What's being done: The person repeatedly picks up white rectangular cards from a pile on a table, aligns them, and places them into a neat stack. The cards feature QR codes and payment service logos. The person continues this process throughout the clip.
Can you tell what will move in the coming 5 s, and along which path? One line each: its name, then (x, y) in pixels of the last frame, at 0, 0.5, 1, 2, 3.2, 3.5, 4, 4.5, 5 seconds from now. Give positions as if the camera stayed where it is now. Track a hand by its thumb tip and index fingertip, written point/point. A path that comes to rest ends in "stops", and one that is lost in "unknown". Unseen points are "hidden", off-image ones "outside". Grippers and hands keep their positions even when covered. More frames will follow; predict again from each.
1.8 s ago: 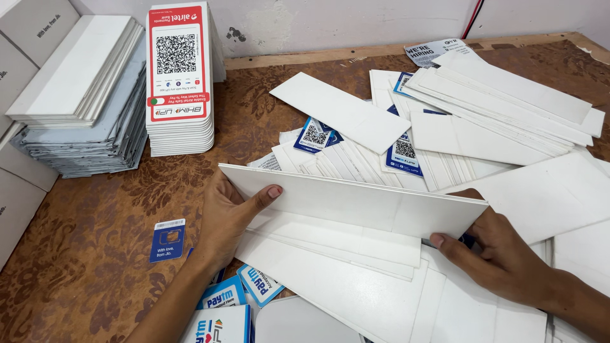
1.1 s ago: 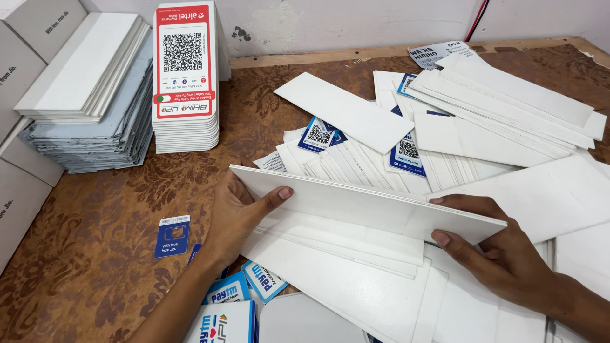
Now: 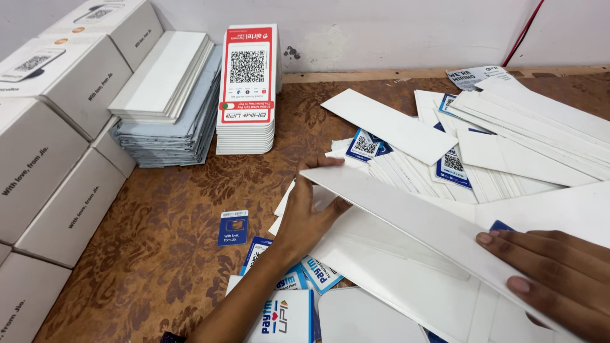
bunch of long white cards: (429, 236) (261, 136) (161, 75) (149, 63) stops
bunch of long white cards: (391, 238) (391, 238) (391, 238) (391, 238) (391, 238) (391, 238) (394, 209) (397, 219) (411, 211)
left hand: (350, 197)/(328, 164) (337, 201)/(338, 182) (319, 174)/(319, 169) (311, 170)/(307, 159) (315, 159)/(317, 154) (324, 167)/(322, 160) (324, 174)/(320, 159) (344, 185)/(336, 172) (340, 177)/(325, 168)
right hand: (500, 315)/(484, 273) (295, 200)/(274, 183) (152, 121)/(134, 110) (131, 93)/(144, 56) (156, 110)/(156, 87) (169, 124)/(163, 107) (436, 263)/(453, 204) (434, 274)/(445, 214) (457, 263)/(472, 207)

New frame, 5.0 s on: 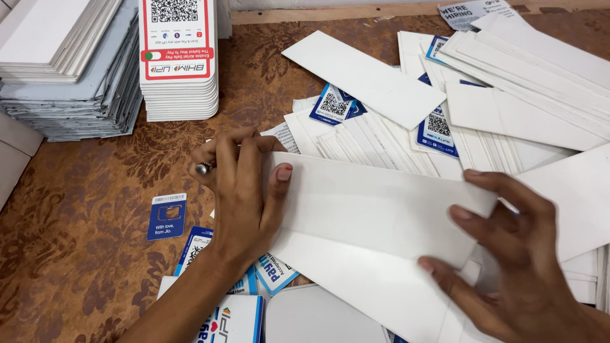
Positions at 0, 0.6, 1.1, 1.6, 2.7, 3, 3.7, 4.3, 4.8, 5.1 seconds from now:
bunch of long white cards: (376, 208) (377, 189) (384, 199) (383, 200) (313, 176) (126, 106) (37, 3) (34, 8) (64, 26) (64, 26)
bunch of long white cards: (372, 281) (372, 281) (372, 281) (372, 281) (372, 281) (372, 281) (372, 281) (372, 281) (372, 281) (358, 260)
left hand: (288, 166)/(273, 152) (239, 144)/(243, 141) (269, 159)/(252, 139) (307, 190)/(262, 150) (269, 168)/(249, 130) (269, 170)/(268, 148) (249, 175)/(250, 152) (277, 143)/(286, 143) (257, 163)/(259, 154) (269, 177)/(276, 165)
right hand: (431, 263)/(452, 202) (478, 214)/(505, 154) (484, 238)/(512, 209) (466, 248)/(494, 197) (373, 264)/(357, 241) (119, 152)/(84, 139) outside outside (68, 133)/(65, 83) (335, 237)/(333, 169)

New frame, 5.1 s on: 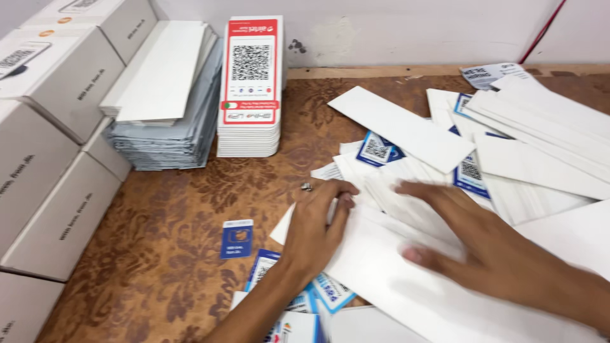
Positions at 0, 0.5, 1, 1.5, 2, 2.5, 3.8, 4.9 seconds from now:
bunch of long white cards: (419, 281) (417, 274) (432, 275) (462, 259) (461, 255) (461, 249) (468, 264) (216, 139)
left hand: (341, 202)/(345, 193) (343, 188)/(323, 176) (351, 193)/(339, 185) (392, 243)/(375, 219) (391, 236)/(359, 214) (387, 241)/(365, 225) (378, 251)/(365, 240) (286, 181)/(303, 172)
right hand: (406, 257)/(399, 199) outside/(492, 280) outside/(516, 303) outside (564, 300)/(593, 229) (567, 280)/(579, 229) (557, 311)/(586, 276) (218, 156)/(201, 146)

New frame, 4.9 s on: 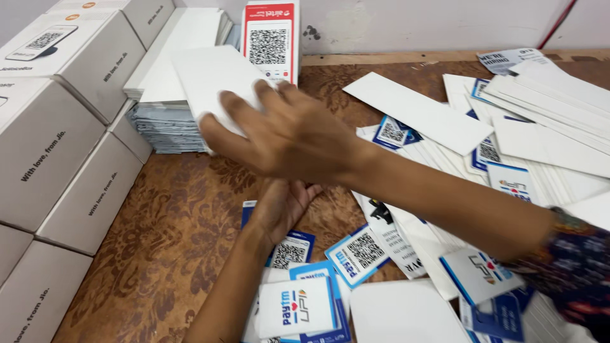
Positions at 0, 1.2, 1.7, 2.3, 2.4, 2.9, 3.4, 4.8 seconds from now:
bunch of long white cards: (234, 100) (166, 37) (170, 31) (178, 49) stops
bunch of long white cards: (417, 112) (417, 112) (417, 112) (411, 109) (410, 130) (408, 186) (427, 218) (455, 248)
left hand: (296, 157)/(311, 149) (296, 141)/(315, 142) (296, 144)/(315, 141) (305, 158)/(313, 148) (316, 161)/(319, 149) (410, 196)/(385, 156) (410, 271)/(410, 174) (417, 190)/(386, 157)
right hand: (232, 125)/(217, 114) (145, 78)/(184, 36) (140, 70)/(178, 21) (415, 142)/(441, 103) (425, 152)/(441, 117) (490, 211)/(474, 167) outside/(527, 211) outside/(484, 263)

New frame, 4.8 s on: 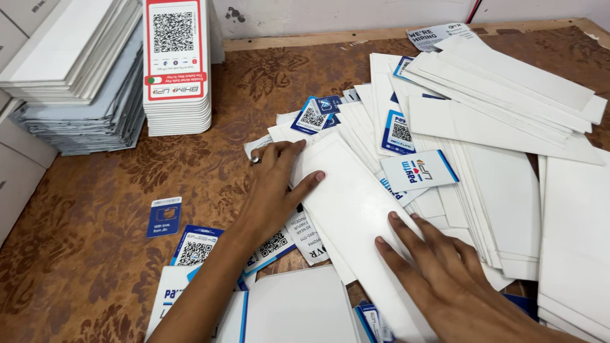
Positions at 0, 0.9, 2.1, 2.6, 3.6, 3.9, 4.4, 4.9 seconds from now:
bunch of long white cards: (367, 229) (373, 201) (355, 190) (233, 113) (37, 26) (31, 23) outside (11, 12)
left hand: (324, 175)/(299, 142) (305, 150)/(302, 138) (291, 158)/(293, 138) (159, 129)/(198, 121) (199, 125)/(208, 115) (195, 124)/(204, 114) (197, 128)/(200, 117) (69, 54)/(50, 36)
right hand: (393, 331)/(387, 242) (466, 247)/(442, 197) (458, 219)/(408, 172) (302, 129)/(294, 91) (43, 71)/(93, 28) (43, 94)/(91, 22) (136, 203)/(129, 124) (361, 287)/(345, 275)

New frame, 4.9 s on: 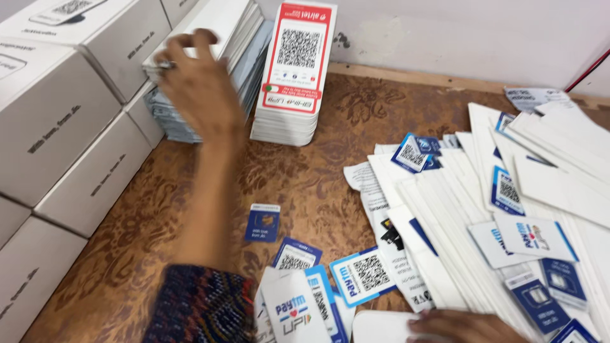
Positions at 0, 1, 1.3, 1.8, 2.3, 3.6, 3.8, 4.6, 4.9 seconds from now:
folded white card stand with rounded corners: (391, 330) (391, 330) outside (362, 140) (316, 58) (302, 52) (300, 53) (309, 59) (309, 59)
left hand: (220, 64)/(213, 47) (299, 163)/(305, 145) (343, 294)/(342, 277) (350, 170)/(347, 148) (283, 49)/(270, 20) (294, 105)/(258, 84) (289, 109)/(258, 87) (323, 173)/(275, 136) (469, 284)/(447, 214)
right hand: outside/(416, 328) outside/(401, 301) outside/(368, 287) (328, 199)/(383, 109) (345, 52)/(345, 37) (323, 61)/(336, 47) (321, 66)/(333, 49) (414, 214)/(402, 202) (585, 304)/(566, 246)

